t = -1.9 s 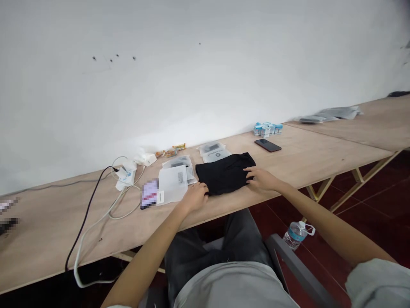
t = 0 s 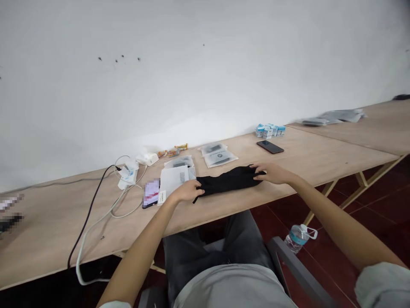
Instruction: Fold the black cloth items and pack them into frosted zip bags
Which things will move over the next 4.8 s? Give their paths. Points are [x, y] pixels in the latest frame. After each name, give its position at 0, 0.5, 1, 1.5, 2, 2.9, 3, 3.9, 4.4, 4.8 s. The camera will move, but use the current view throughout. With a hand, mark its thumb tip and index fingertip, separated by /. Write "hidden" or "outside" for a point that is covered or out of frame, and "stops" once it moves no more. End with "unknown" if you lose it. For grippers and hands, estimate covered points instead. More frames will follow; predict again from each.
black cloth: [227, 181] [223, 179] [233, 177] [238, 176] [222, 186] [224, 184] [223, 186] [228, 186] [216, 187] [214, 183]
left hand: [204, 190]/[202, 194] [202, 179]/[198, 177] [211, 183]/[205, 183] [222, 186]/[214, 187] [197, 175]/[192, 177] [207, 183]/[204, 183] [208, 185]/[202, 189] [226, 181]/[223, 177] [197, 192]/[198, 186] [195, 193]/[197, 188]
right hand: [254, 178]/[253, 178] [241, 167]/[239, 163] [241, 177]/[237, 174] [247, 175]/[242, 172] [237, 175]/[235, 172] [217, 190]/[215, 184] [220, 188]/[217, 182] [243, 175]/[242, 173] [220, 191]/[217, 189] [212, 190]/[217, 189]

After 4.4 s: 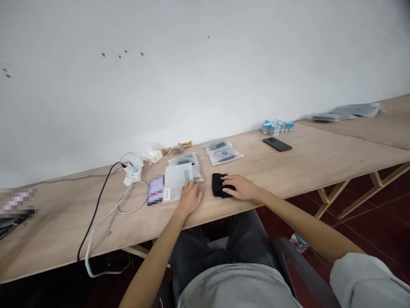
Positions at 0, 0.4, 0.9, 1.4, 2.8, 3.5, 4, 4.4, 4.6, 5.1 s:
black cloth: [221, 185] [218, 181] [218, 181] [248, 170] [255, 173] [256, 169] [252, 170] [249, 168] [246, 169] [238, 178]
frosted zip bag: [178, 181] [178, 181] [178, 181] [176, 181] [214, 176] [217, 174] [218, 174] [220, 175] [220, 174] [216, 175]
left hand: [201, 190]/[202, 184] [199, 191]/[201, 186] [197, 191]/[199, 183] [193, 188]/[190, 186] [207, 184]/[207, 182] [207, 180]/[207, 181] [206, 178]/[208, 180] stops
right hand: [224, 189]/[222, 187] [217, 188]/[222, 187] [211, 191]/[208, 180] [237, 171]/[238, 164] [218, 187]/[214, 178] [236, 184]/[230, 173] [251, 179]/[247, 166] [251, 174]/[246, 168] [253, 172]/[245, 167] [243, 180]/[234, 168]

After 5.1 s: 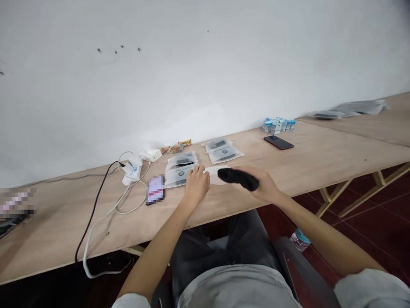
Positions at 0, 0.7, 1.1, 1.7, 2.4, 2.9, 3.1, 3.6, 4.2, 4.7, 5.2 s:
black cloth: [238, 178] [228, 180] [222, 184] [214, 189] [205, 185] [205, 184] [204, 184] [203, 185] [204, 184] [214, 181] [218, 183]
frosted zip bag: [215, 175] [213, 174] [208, 174] [200, 171] [193, 174] [202, 173] [194, 175] [203, 179] [201, 181] [212, 180] [214, 184]
left hand: [208, 177]/[207, 178] [208, 180]/[207, 180] [210, 181]/[210, 184] [208, 181]/[209, 183] [200, 187]/[204, 185] [196, 189]/[199, 188] [197, 192]/[202, 189] [194, 195]/[195, 195] [192, 200]/[196, 198] [193, 173]/[196, 173] [195, 174]/[197, 175]
right hand: [244, 180]/[234, 168] [235, 185]/[224, 171] [232, 186]/[218, 176] [221, 188]/[206, 181] [207, 185]/[196, 180] [209, 183]/[198, 178] unknown

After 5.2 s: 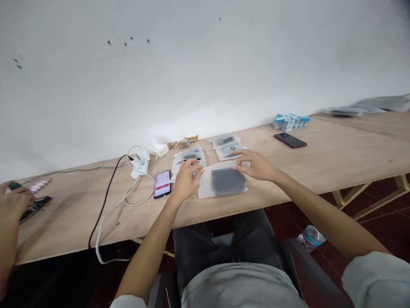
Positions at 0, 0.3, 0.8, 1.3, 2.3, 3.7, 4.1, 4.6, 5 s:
black cloth: [226, 180] [227, 178] [228, 178] [229, 179] [231, 179] [232, 172] [232, 172] [231, 172] [203, 160]
frosted zip bag: [222, 180] [224, 178] [225, 178] [226, 179] [227, 179] [229, 172] [230, 172] [228, 172] [201, 160]
left hand: [202, 170]/[204, 171] [208, 170]/[211, 172] [203, 170]/[204, 172] [204, 171]/[205, 171] [202, 172]/[204, 174] [215, 180]/[211, 183] [216, 181]/[214, 185] [209, 178]/[211, 181] [181, 165]/[183, 167]
right hand: [234, 167]/[240, 170] [231, 169]/[228, 160] [225, 169]/[224, 171] [222, 169]/[220, 174] [216, 169]/[215, 172] [245, 170]/[249, 170] [252, 172]/[252, 176] [251, 171]/[251, 175] [223, 157]/[222, 159]

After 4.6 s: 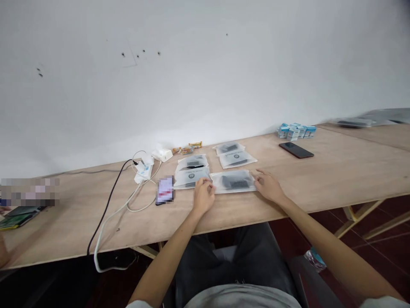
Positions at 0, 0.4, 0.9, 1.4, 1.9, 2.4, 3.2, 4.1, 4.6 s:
black cloth: [236, 181] [209, 168] [195, 169] [193, 164] stops
frosted zip bag: [233, 181] [206, 168] [193, 169] [192, 165] stops
frosted zip bag: [237, 159] [237, 159] [237, 159] [237, 159] [236, 158] [235, 157] [241, 171] [232, 176] [229, 179]
black cloth: hidden hidden hidden hidden hidden hidden hidden [234, 179] [227, 184]
left hand: [213, 187]/[214, 189] [185, 172]/[187, 174] [199, 176]/[194, 167] [205, 178]/[196, 167] [203, 176]/[195, 165] [203, 175]/[195, 166] [201, 175]/[195, 165] [214, 177]/[217, 178] [218, 178]/[219, 180]
right hand: [256, 181]/[256, 185] [228, 166]/[226, 167] [209, 169]/[207, 167] [233, 169]/[232, 164] [237, 166]/[236, 162] [236, 165]/[234, 166] [237, 186]/[236, 189] [252, 173]/[251, 174] [245, 172]/[245, 173]

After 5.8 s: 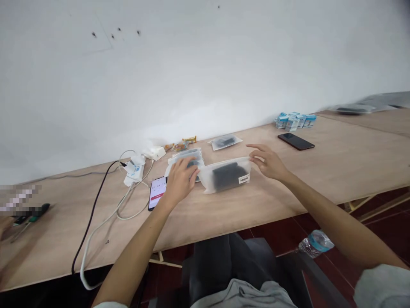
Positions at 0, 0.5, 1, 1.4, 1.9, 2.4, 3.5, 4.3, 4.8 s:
frosted zip bag: [225, 175] [223, 174] [225, 177] [227, 175] [228, 175] [227, 174] [230, 181] [185, 173] [182, 180]
black cloth: [229, 176] [227, 176] [231, 178] [233, 175] [234, 174] [233, 174] [237, 173] [234, 176] [235, 178]
left hand: [198, 171]/[200, 172] [219, 185]/[217, 177] [213, 183]/[211, 183] [214, 185]/[213, 184] [214, 187]/[215, 185] [215, 187]/[216, 185] [211, 167]/[211, 174] [169, 158]/[169, 160] [194, 175]/[191, 171]
right hand: [250, 159]/[249, 162] [246, 164]/[241, 162] [242, 174]/[242, 175] [241, 172]/[241, 172] [232, 171]/[230, 168] [228, 173]/[227, 165] [231, 172]/[226, 172] [237, 171]/[234, 165] [242, 176]/[247, 181]

